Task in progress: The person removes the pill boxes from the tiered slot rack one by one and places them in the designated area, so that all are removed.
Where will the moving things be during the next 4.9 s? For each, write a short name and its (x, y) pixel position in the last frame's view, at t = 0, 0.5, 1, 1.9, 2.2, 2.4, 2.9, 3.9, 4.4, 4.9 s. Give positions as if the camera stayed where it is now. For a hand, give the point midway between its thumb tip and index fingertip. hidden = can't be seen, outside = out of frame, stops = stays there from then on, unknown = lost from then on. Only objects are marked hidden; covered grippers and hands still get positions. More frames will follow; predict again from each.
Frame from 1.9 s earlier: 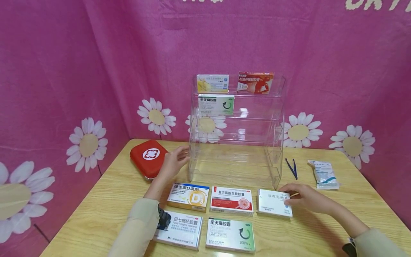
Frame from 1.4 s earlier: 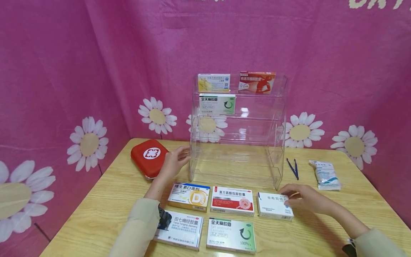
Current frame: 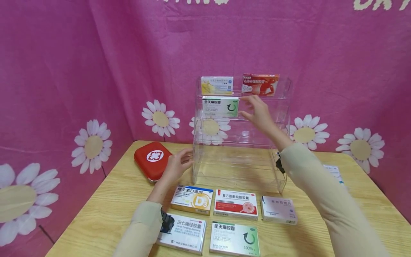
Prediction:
green and white pill box: (220, 108) (220, 108) (224, 106) (255, 108) (270, 121) (280, 131) (302, 161) (326, 205) (326, 215) (325, 216)
right hand: (241, 107) (236, 105) (240, 103) (274, 108) (290, 121) (301, 131) (323, 161) (343, 197) (340, 203) (336, 205)

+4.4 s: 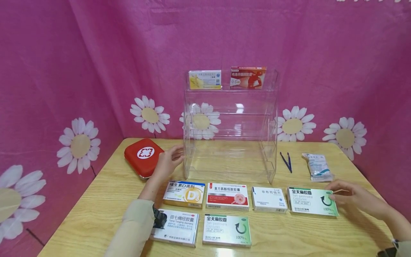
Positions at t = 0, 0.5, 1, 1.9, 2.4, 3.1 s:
red pill box with a human figure: (248, 78) (248, 78) (248, 78) (248, 78) (248, 79) (249, 69)
right hand: (326, 190) (322, 193) (314, 167) (273, 84) (260, 75) (264, 68)

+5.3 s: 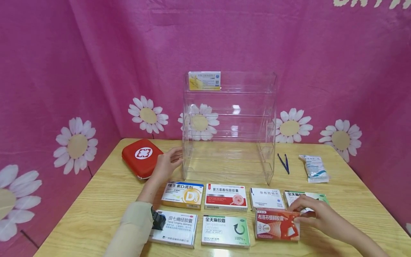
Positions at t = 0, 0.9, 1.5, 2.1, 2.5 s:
right hand: (289, 212) (284, 217) (277, 173) (244, 112) (228, 85)

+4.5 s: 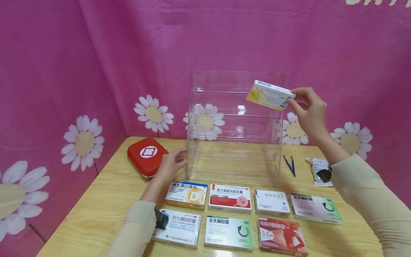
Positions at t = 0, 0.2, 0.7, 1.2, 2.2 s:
yellow and white pill box: hidden (283, 110) (310, 155) (323, 195) (334, 238)

